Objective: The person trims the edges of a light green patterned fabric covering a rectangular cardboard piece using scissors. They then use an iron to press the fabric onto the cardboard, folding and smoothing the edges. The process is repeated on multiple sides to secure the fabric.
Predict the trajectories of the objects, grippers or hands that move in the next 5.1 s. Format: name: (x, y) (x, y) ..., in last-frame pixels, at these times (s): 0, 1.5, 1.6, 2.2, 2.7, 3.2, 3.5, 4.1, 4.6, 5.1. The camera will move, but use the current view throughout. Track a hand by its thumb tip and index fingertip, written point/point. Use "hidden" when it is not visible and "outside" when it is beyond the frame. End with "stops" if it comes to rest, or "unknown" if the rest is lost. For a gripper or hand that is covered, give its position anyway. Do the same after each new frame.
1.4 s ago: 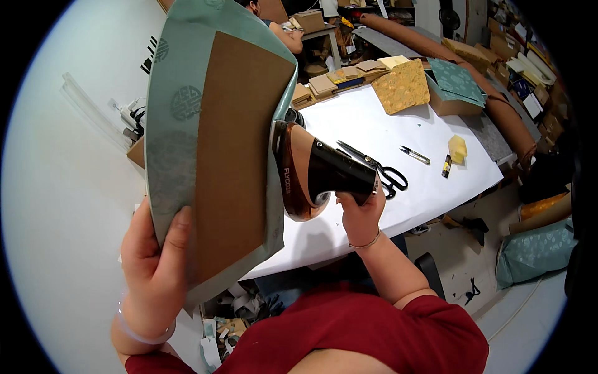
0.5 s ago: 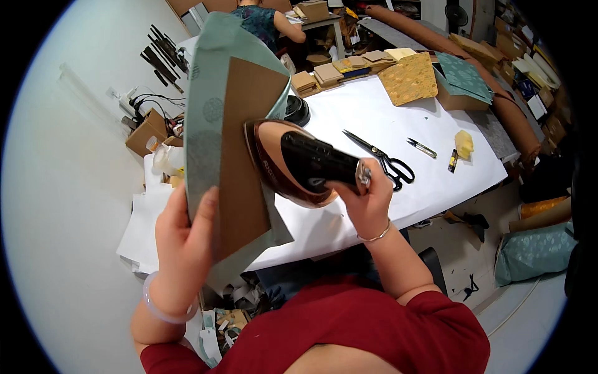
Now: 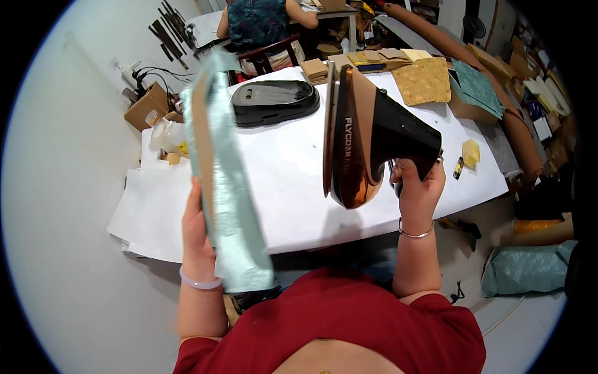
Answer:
cardboard covered in light green fabric: (220, 173) (252, 184) (249, 183) (220, 172) (224, 169) (226, 169) (184, 171) (177, 196) (183, 197) (192, 185)
black and copper cordless iron: (372, 136) (388, 134) (383, 135) (301, 211) (318, 183) (340, 176) (362, 138) (250, 77) (265, 83) (265, 83)
left hand: (192, 182)/(214, 168) (226, 207)/(237, 195) (222, 209)/(231, 195) (167, 186)/(177, 174) (176, 180)/(185, 171) (178, 205)/(177, 197) (146, 203)/(151, 188) (157, 218)/(160, 208) (163, 229)/(163, 216) (168, 232)/(169, 217)
right hand: (393, 159)/(405, 142) (406, 143)/(410, 148) (404, 141)/(407, 150) (313, 164)/(285, 171) (348, 160)/(312, 162) (367, 155)/(333, 150) (401, 135)/(370, 128) (248, 69)/(263, 61) (233, 75)/(248, 79) (255, 126)/(262, 139)

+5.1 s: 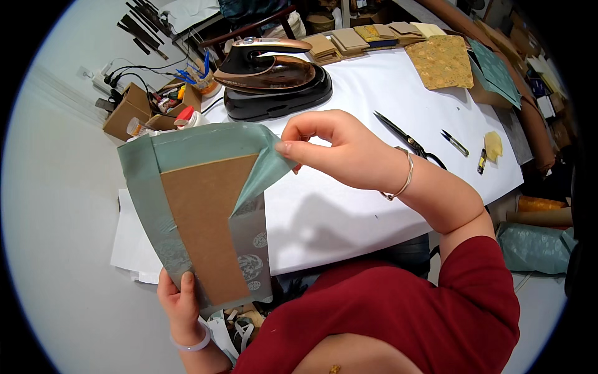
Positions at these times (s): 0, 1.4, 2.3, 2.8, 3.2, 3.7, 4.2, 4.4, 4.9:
cardboard covered in light green fabric: (205, 227) (232, 229) (239, 229) (245, 230) (248, 230) (253, 204) (268, 208) stops
black and copper cordless iron: (267, 67) (267, 67) (267, 67) (267, 67) (267, 67) (267, 67) (257, 74) (260, 74) (249, 91)
left hand: (186, 275)/(181, 255) (205, 267)/(204, 249) (208, 270)/(205, 250) (211, 271)/(208, 250) (212, 271)/(210, 255) (229, 221)/(237, 213) (253, 231)/(228, 215) (273, 228)/(255, 206) (266, 178)/(259, 180)
right hand: (282, 149)/(290, 163) (291, 160)/(291, 140) (329, 170)/(312, 130) (318, 179)/(301, 175) (316, 175)/(301, 171) (301, 140)/(288, 147) (256, 58)/(267, 21) (247, 62)/(269, 44) (249, 57)/(278, 42)

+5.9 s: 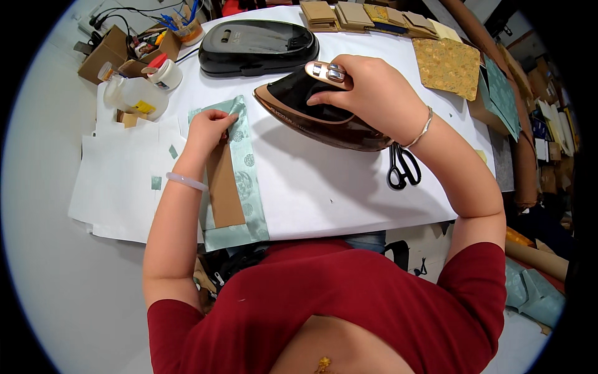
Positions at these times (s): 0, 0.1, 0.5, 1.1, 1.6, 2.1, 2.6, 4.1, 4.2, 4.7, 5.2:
black and copper cordless iron: (322, 110) (319, 110) (302, 112) (293, 115) (294, 127) (287, 132) (265, 139) (279, 125) (280, 122) (276, 120) (256, 128)
left hand: (237, 118)/(228, 120) (235, 114)/(225, 112) (233, 116)/(222, 112) (239, 118)/(227, 112) (236, 123)/(227, 115) (236, 123)/(226, 117) (237, 122)/(227, 117) (233, 116)/(224, 116) (232, 115)/(225, 117) (232, 115)/(225, 117) (219, 110)/(216, 109)
right hand: (317, 100)/(347, 83) (314, 101)/(342, 83) (298, 105)/(323, 88) (293, 108)/(320, 91) (295, 121)/(319, 101) (287, 126)/(312, 108) (270, 136)/(294, 113) (282, 118)/(310, 102) (283, 115)/(311, 100) (278, 113)/(308, 99) (257, 124)/(286, 105)

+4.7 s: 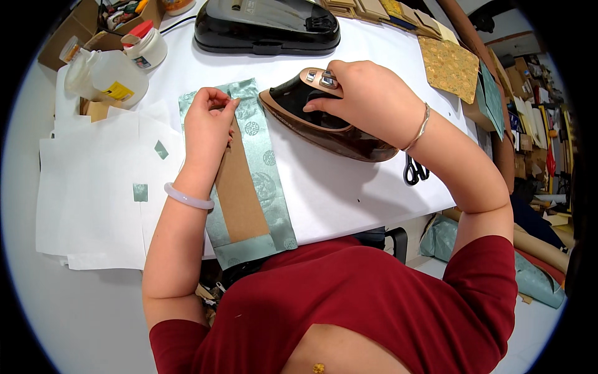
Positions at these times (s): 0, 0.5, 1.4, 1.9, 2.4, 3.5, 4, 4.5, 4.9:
black and copper cordless iron: (326, 116) (303, 124) (327, 136) (347, 133) (350, 133) (314, 116) (289, 117) (289, 122) (290, 135)
left hand: (238, 100)/(227, 102) (221, 94)/(215, 93) (227, 96)/(219, 91) (231, 95)/(218, 89) (243, 92)/(232, 92) (232, 91)/(225, 97) (227, 84)/(224, 89) (189, 76)/(199, 73) (172, 61)/(183, 57)
right hand: (315, 105)/(346, 91) (290, 116)/(323, 96) (324, 127)/(354, 110) (345, 123)/(375, 107) (348, 124)/(374, 110) (299, 104)/(328, 91) (277, 107)/(312, 91) (272, 113)/(314, 95) (272, 119)/(305, 107)

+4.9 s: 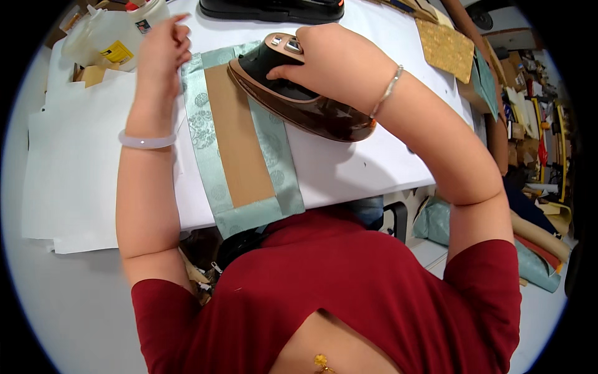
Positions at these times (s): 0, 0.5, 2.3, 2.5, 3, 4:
black and copper cordless iron: (299, 91) (292, 122) (374, 143) (361, 153) (339, 162) (347, 161)
left hand: (179, 19)/(190, 17) (244, 199)/(251, 196) (267, 195)/(262, 202) (266, 197)/(262, 204) (266, 197)/(264, 205) (266, 202)/(262, 204)
right hand: (282, 73)/(314, 65) (270, 105)/(281, 92) (372, 130)/(391, 114) (360, 146)/(382, 124) (341, 159)/(362, 135) (349, 152)/(381, 126)

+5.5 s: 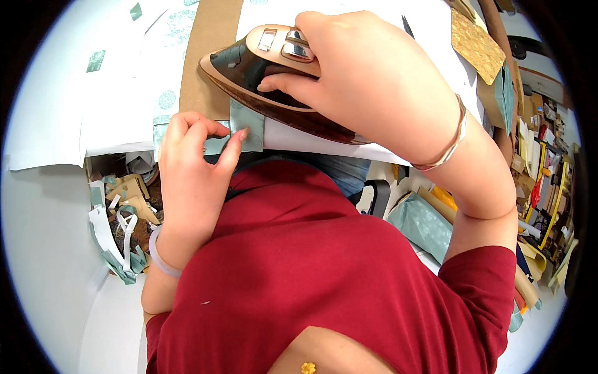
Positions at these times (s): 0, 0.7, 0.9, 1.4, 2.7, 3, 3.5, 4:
cardboard covered in light green fabric: (209, 45) (206, 53) (205, 54) (212, 51) (212, 51) (212, 51) (212, 51) (203, 56)
black and copper cordless iron: (285, 86) (326, 108) (326, 109) (285, 96) hidden hidden outside outside
left hand: (230, 135)/(218, 136) (226, 133)/(214, 136) (228, 135)/(217, 138) (220, 138)/(213, 137) (177, 107)/(155, 77) (160, 112)/(141, 85) (168, 60)/(156, 41) (194, 6)/(198, 12)
right hand: (280, 76)/(331, 58) (350, 121)/(374, 91) (350, 123)/(372, 91) (309, 108)/(331, 71) unknown

